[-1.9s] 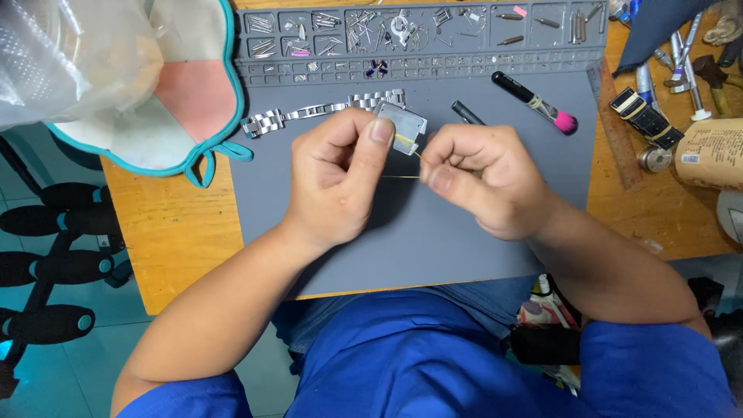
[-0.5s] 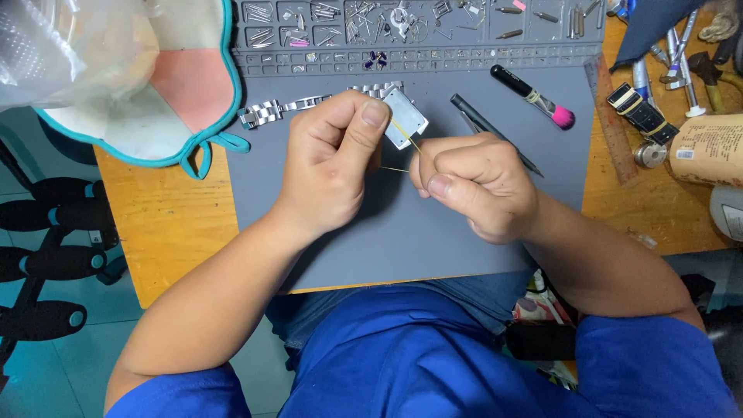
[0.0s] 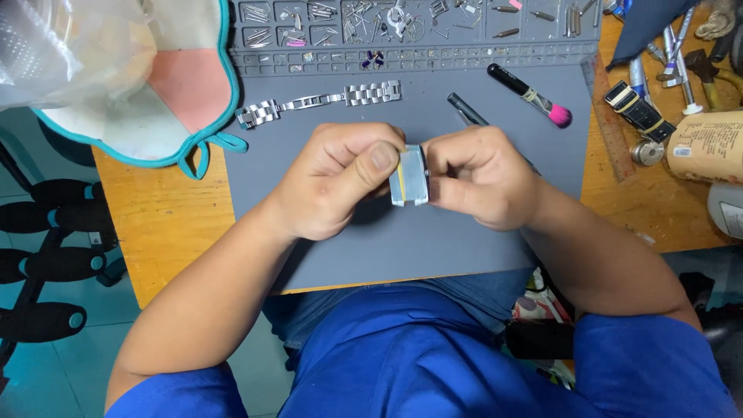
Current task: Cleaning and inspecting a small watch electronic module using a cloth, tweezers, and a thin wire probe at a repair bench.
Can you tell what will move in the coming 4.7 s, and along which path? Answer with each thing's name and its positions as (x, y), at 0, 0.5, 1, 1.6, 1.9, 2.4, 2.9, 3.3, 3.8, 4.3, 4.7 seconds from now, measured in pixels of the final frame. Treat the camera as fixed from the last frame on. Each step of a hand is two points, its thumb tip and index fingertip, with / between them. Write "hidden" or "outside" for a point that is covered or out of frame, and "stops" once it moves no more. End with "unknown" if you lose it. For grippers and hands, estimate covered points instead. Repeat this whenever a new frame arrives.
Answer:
rectangular silver watch case: (410, 175) (427, 197) (422, 181) (416, 140) (414, 132) (401, 125) (423, 143) (439, 130) (443, 132) (434, 150) (433, 148)
yellow rubber band: (402, 180) (422, 199) (421, 179) (419, 152) (414, 137) (400, 136) (414, 143) (417, 133) (429, 140) (416, 138) (420, 141)
left hand: (397, 142)/(400, 188) (428, 183)/(400, 207) (423, 158)/(405, 188) (412, 136)/(414, 159) (407, 139)/(397, 163) (385, 121)/(378, 156) (410, 151)/(409, 165) (384, 136)/(405, 145) (419, 168)/(436, 135) (406, 154)/(420, 112) (408, 160)/(422, 123)
right hand: (416, 186)/(439, 201) (445, 164)/(459, 129) (434, 170)/(454, 151) (422, 165)/(438, 175) (429, 158)/(431, 178) (417, 170)/(440, 172) (428, 157)/(427, 164) (442, 137)/(444, 164) (451, 137)/(457, 167) (438, 156)/(442, 173) (437, 158)/(443, 172)

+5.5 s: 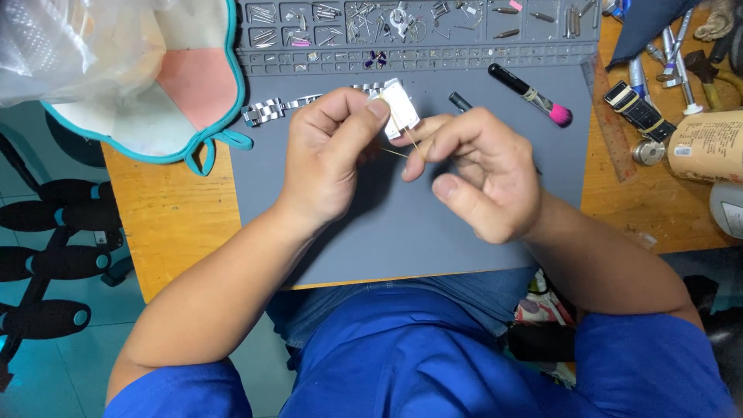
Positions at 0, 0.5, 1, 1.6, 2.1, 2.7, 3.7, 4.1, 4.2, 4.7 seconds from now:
rectangular silver watch case: (398, 109) (426, 128) (423, 144) (423, 125) (415, 166) (427, 214) (430, 202) (422, 218) (425, 208) (418, 167)
yellow rubber band: (407, 136) (417, 128) (412, 134) (409, 118) (408, 152) (424, 197) (430, 188) (424, 208) (423, 199) (424, 162)
left hand: (381, 106)/(381, 135) (401, 125)/(417, 109) (377, 104)/(403, 75) (410, 134)/(398, 68) (400, 165)/(423, 97) (420, 217)/(437, 172) (426, 201)/(428, 212) (417, 222)/(406, 223) (416, 213)/(406, 216) (420, 176)/(397, 179)
right hand: (436, 174)/(440, 160) (431, 140)/(434, 156) (434, 149)/(430, 165) (437, 146)/(427, 150) (455, 188)/(469, 186) (445, 190)/(458, 163) (450, 180)/(473, 166) (445, 190)/(453, 172) (448, 187)/(452, 169) (443, 159)/(462, 166)

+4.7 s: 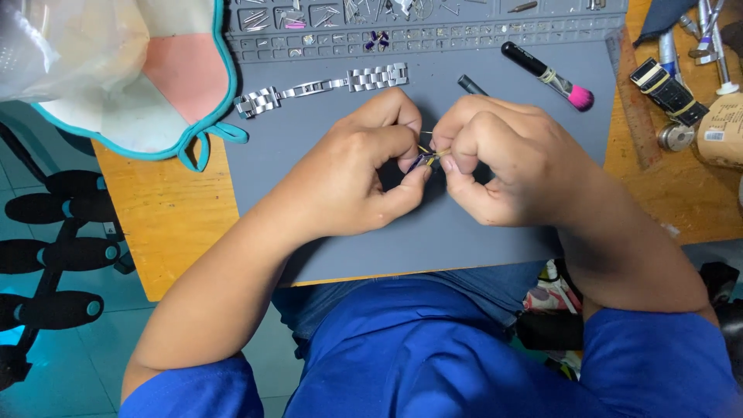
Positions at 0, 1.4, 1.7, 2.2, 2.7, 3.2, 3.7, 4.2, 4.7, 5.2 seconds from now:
rectangular silver watch case: (423, 164) (401, 107) (400, 101) (383, 93) (383, 84) (413, 117) (392, 97) (383, 102) (385, 115) (383, 100)
yellow rubber band: (430, 158) (401, 108) (398, 102) (371, 90) (372, 80) (406, 126) (390, 121) (384, 128) (390, 134) (419, 132)
left hand: (425, 173)/(400, 177) (386, 108)/(386, 127) (392, 110)/(393, 113) (366, 96)/(381, 115) (366, 82)/(379, 110) (390, 103)/(405, 126) (378, 99)/(398, 109) (365, 101)/(383, 128) (369, 108)/(386, 137) (365, 98)/(393, 104)
right hand: (450, 153)/(471, 162) (427, 148)/(455, 174) (421, 163)/(426, 160) (389, 203)/(399, 192) (394, 170)/(395, 143) (396, 234)/(381, 220) (402, 212)/(395, 192) (401, 214)/(395, 204) (459, 162)/(469, 120) (638, 116)/outside

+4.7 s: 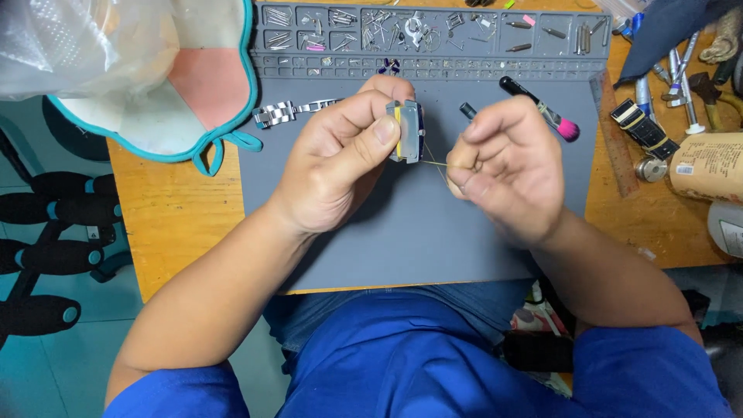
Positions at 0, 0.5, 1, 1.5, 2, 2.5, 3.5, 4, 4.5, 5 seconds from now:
rectangular silver watch case: (406, 131) (405, 118) (415, 112) (430, 121) (436, 121) (430, 129) (453, 206) (447, 232) (448, 194) (450, 177)
yellow rubber band: (406, 149) (434, 148) (437, 146) (444, 145) (449, 139) (435, 133) (453, 207) (432, 235) (442, 190) (449, 171)
left hand: (394, 124)/(405, 151) (392, 115)/(413, 123) (400, 115)/(413, 108) (420, 130)/(419, 111) (417, 130)/(426, 117) (417, 142)/(414, 133) (448, 202)/(443, 204) (442, 224)/(443, 225) (434, 191)/(444, 189) (443, 177)/(458, 156)
right hand: (465, 178)/(476, 141) (622, 144)/(535, 23) (677, 145)/(547, 15) (670, 141)/(537, 16) (662, 118)/(523, 18) (648, 98)/(510, 90) (427, 159)/(463, 160) (437, 228)/(420, 196) (564, 257)/(533, 97) (550, 232)/(560, 60)

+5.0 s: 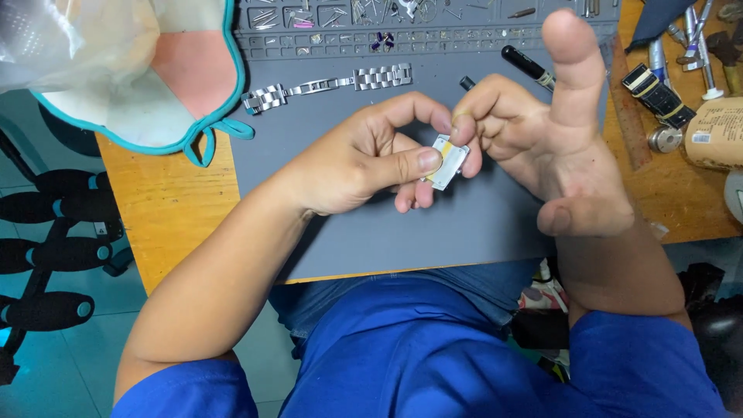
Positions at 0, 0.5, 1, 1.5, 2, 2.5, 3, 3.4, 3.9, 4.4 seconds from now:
rectangular silver watch case: (445, 163) (443, 163) (446, 154) (444, 140) (447, 139) (434, 161) (429, 152) (436, 157) (438, 142) (451, 128)
yellow rubber band: (442, 156) (436, 174) (444, 167) (439, 131) (445, 135) (431, 161) (425, 152) (435, 159) (430, 146) (444, 132)
left hand: (436, 163)/(452, 139) (439, 161)/(443, 144) (443, 154)/(438, 138) (439, 149)/(428, 125) (448, 181)/(428, 124) (446, 200)/(445, 150) (447, 189)/(433, 137) (455, 193)/(436, 134) (454, 168)/(444, 116) (448, 152)/(428, 125)
right hand: (551, 217)/(559, 27) (471, 205)/(579, 48) (454, 185)/(590, 51) (452, 169)/(598, 76) (464, 154)/(561, 105) (454, 170)/(519, 98) (462, 168)/(472, 155) (484, 150)/(498, 117) (446, 151)/(446, 100) (456, 135)/(459, 104)

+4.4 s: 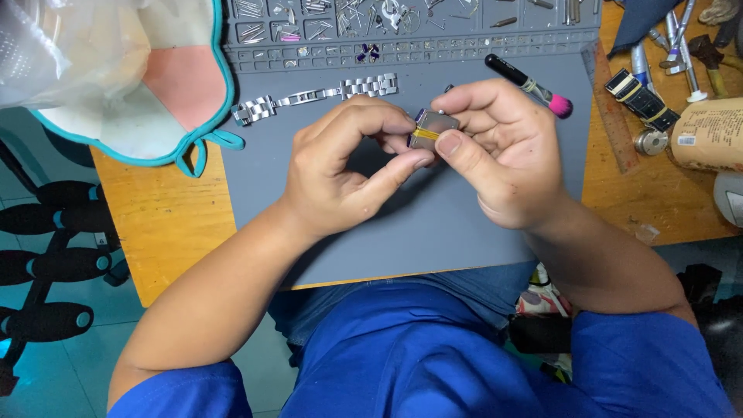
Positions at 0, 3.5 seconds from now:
rectangular silver watch case: (433, 131) (414, 133)
left hand: (429, 155)/(408, 129) (411, 125)/(411, 122)

